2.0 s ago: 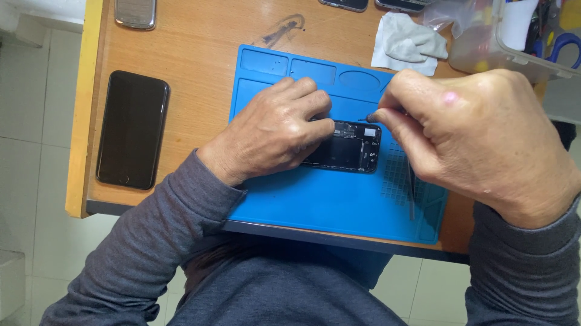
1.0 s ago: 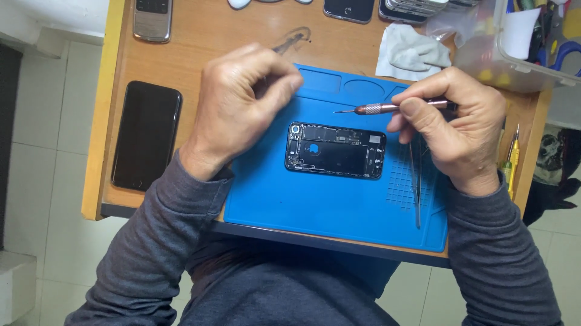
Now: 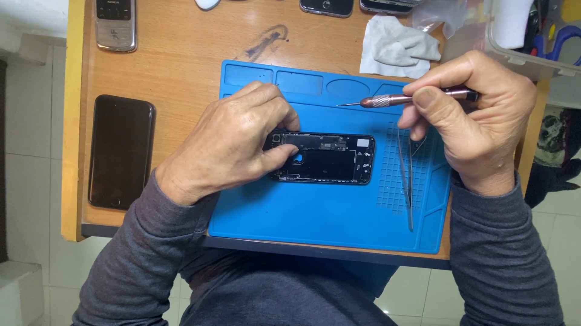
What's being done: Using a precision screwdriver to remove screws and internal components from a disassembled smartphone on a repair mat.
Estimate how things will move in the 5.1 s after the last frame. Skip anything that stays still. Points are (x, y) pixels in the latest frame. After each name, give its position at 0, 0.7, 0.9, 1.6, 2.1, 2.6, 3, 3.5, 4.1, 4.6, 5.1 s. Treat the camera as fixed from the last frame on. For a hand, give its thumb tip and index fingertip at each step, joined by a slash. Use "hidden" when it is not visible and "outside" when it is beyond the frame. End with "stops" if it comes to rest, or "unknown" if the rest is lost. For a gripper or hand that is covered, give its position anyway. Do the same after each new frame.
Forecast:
copper precision screwdriver: (405, 99) (404, 101) (405, 100) (404, 99) (416, 94) (405, 99) (403, 103) (406, 104) (404, 105) (402, 106) (400, 108)
opened black smartphone chassis: (322, 158) (321, 157) (322, 156) (323, 157) (304, 130) (304, 132) (307, 134) (309, 139) (317, 154) stops
left hand: (292, 148)/(288, 129) (292, 146)/(287, 128) (292, 143)/(288, 126) (291, 144)/(286, 128) (278, 112)/(282, 99) (280, 115)/(280, 105) (280, 118)/(282, 106) (282, 122)/(282, 110) (289, 140)/(286, 126) (287, 142)/(284, 125) (290, 113)/(291, 113)
right hand: (414, 83)/(413, 87) (413, 84)/(408, 89) (412, 85)/(408, 89) (411, 83)/(408, 90) (430, 78)/(425, 83) (412, 84)/(410, 89) (412, 86)/(409, 93) (414, 89)/(410, 93) (409, 90)/(406, 96) (406, 92)/(404, 97) (404, 95)/(401, 99)

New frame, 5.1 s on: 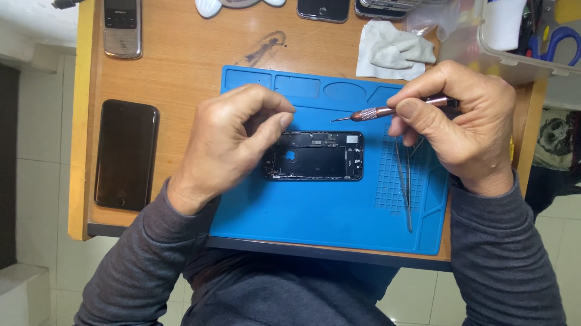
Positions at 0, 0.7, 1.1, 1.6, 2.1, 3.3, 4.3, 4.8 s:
copper precision screwdriver: (394, 110) (392, 112) (390, 114) (387, 115) (384, 114) stops
left hand: (287, 115)/(288, 115) (307, 112)/(311, 120) (312, 116)/(316, 127) (313, 117)/(314, 125) (310, 113)/(314, 122) stops
right hand: (398, 97)/(395, 101) (397, 105)/(394, 104) (395, 107)/(393, 106) (390, 108)/(390, 107) (387, 111)/(389, 107) (387, 111)/(389, 108) stops

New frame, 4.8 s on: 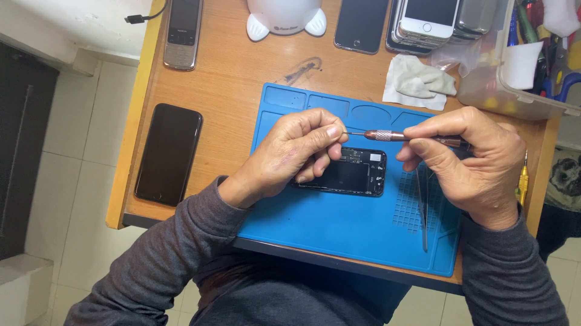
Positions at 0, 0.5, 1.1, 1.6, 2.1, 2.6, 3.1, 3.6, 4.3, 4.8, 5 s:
copper precision screwdriver: (408, 137) (407, 137) (418, 149) (419, 142) (415, 139) (414, 140) stops
right hand: (410, 135)/(411, 132) (407, 136)/(409, 132) (420, 146)/(419, 140) (425, 138)/(428, 132) (421, 136)/(425, 132) (422, 138)/(425, 132) (418, 139)/(422, 133) stops

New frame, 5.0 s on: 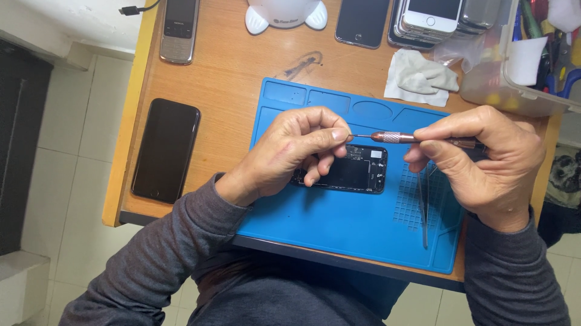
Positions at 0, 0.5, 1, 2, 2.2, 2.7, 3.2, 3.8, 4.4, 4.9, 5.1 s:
copper precision screwdriver: (414, 139) (413, 140) (415, 139) (412, 140) (412, 139) (411, 137) (413, 139) (412, 156) (395, 154) (395, 154) (387, 152)
left hand: (345, 132)/(345, 141) (345, 133)/(343, 144) (345, 129)/(345, 142) (344, 128)/(342, 141) (344, 128)/(344, 140) (345, 127)/(343, 138) (341, 122)/(344, 139) (325, 140)/(319, 152) stops
right hand: (420, 136)/(423, 132) (417, 141)/(419, 133) (420, 138)/(423, 132) (416, 141)/(420, 133) (416, 139)/(418, 133) (413, 139)/(418, 132) (417, 139)/(420, 131) (409, 151)/(406, 152) (399, 148)/(393, 153) (397, 149)/(391, 153) (390, 153)/(392, 158)

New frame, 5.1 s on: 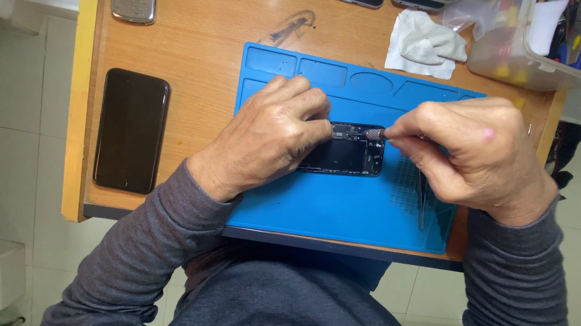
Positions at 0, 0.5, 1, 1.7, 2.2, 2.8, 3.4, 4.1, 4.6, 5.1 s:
copper precision screwdriver: (390, 134) (378, 131) (377, 132) (411, 125) (413, 111) (411, 120) (375, 123) (414, 105) (403, 127) (427, 125)
metal tweezers: (421, 192) (421, 192) (421, 192) (421, 192) (421, 192) (421, 192) (421, 192) (421, 192) (412, 191) (403, 190)
left hand: (321, 117)/(312, 137) (332, 127)/(324, 121) (310, 62)/(306, 66) (317, 80)/(318, 73) (306, 184)/(303, 148) (309, 173)/(300, 141) (297, 126)/(297, 112) (282, 66)/(266, 68) (310, 169)/(298, 105) (309, 162)/(299, 99)
right hand: (394, 135)/(396, 140) (380, 134)/(405, 124) (383, 129)/(425, 132) (405, 125)/(405, 121) (423, 108)/(425, 107) (418, 119)/(419, 114) (379, 127)/(385, 124) (420, 107)/(422, 102) (403, 132)/(418, 135) (427, 132)/(438, 130)

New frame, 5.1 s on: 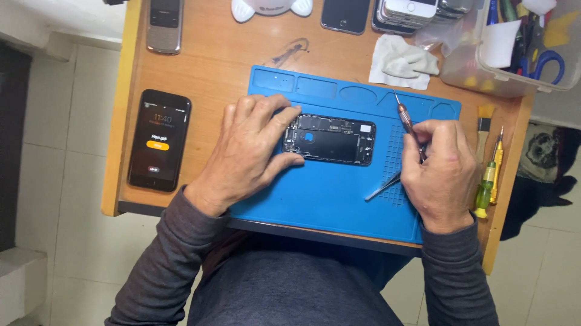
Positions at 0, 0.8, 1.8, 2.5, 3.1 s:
copper precision screwdriver: (409, 128) (421, 115) stops
metal tweezers: (390, 184) (407, 171) (414, 178) (418, 173) (418, 173)
left hand: (307, 161)/(297, 108) (294, 155)/(303, 151) (295, 154)/(303, 152) (275, 164)/(281, 161) (280, 190)/(287, 184)
right hand: (411, 134)/(419, 132) (376, 191)/(380, 187) (391, 188)/(397, 185) (319, 160)/(316, 155) (370, 204)/(366, 196)

